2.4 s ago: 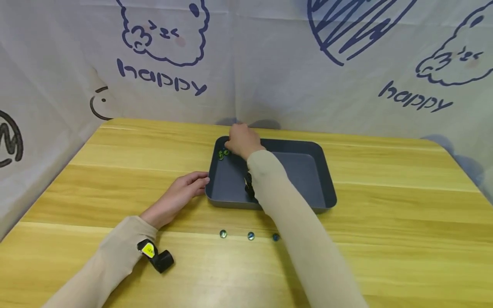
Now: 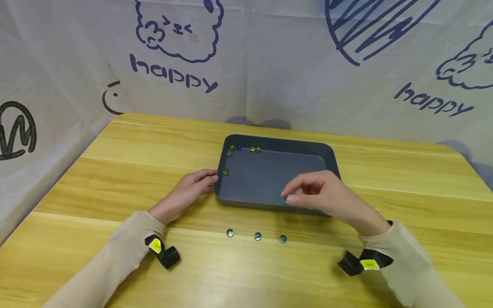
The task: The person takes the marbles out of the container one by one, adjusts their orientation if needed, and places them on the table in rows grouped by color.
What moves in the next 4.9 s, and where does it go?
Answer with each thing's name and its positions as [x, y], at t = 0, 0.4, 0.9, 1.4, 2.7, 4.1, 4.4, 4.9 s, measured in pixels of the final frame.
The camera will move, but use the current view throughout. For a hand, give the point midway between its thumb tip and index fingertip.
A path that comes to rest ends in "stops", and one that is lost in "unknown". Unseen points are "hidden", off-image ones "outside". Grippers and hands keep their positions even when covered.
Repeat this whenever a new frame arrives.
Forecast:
blue glass marble: [287, 198] [296, 212] [304, 230] [308, 238] [308, 244] stops
right hand: [283, 196] [290, 209] [299, 226] [302, 233] [300, 239] [300, 241] stops

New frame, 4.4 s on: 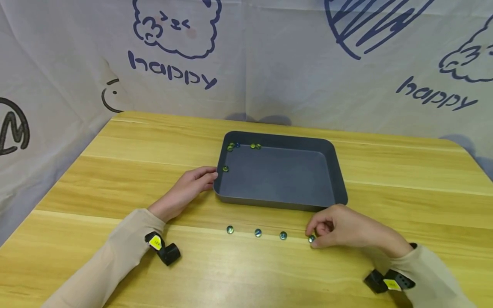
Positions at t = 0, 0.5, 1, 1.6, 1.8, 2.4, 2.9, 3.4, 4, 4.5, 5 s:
right hand: [304, 238] [303, 239] [306, 238] [306, 238] [305, 238] [305, 237] [311, 201] [277, 137] [244, 139] [236, 141] [242, 138]

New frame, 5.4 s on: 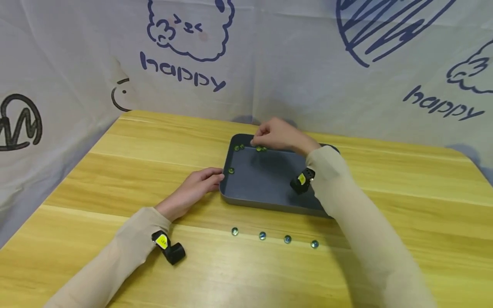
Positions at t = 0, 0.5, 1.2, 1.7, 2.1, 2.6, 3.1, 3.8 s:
blue glass marble: [253, 143] [274, 140] [306, 170] [314, 197] [323, 217] [335, 235] [343, 248] [340, 249]
right hand: [255, 147] [271, 143] [303, 171] [309, 196] [318, 215] [329, 231] [337, 244] [333, 245]

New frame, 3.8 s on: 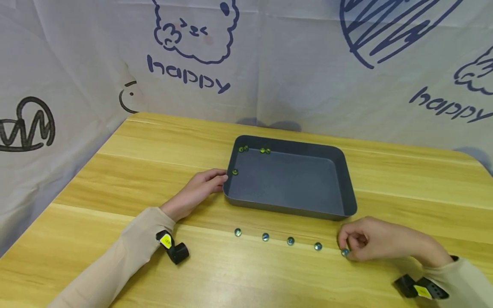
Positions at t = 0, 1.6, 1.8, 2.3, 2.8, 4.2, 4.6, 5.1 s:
right hand: [338, 248] [339, 247] [339, 248] [339, 247] [340, 247] [347, 245] [360, 236] [328, 175]

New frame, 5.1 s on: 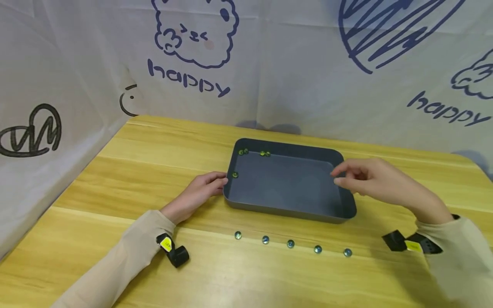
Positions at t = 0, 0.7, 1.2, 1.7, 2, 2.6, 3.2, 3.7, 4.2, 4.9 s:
yellow-green glass marble: [235, 175] [235, 175] [235, 175] [235, 176] [235, 174] [233, 149] [237, 171] [233, 210] [227, 254] [226, 280]
right hand: [327, 179] [273, 156] [245, 170] [235, 175] [235, 172] [232, 152] [235, 174] [233, 211] [225, 251] [224, 279]

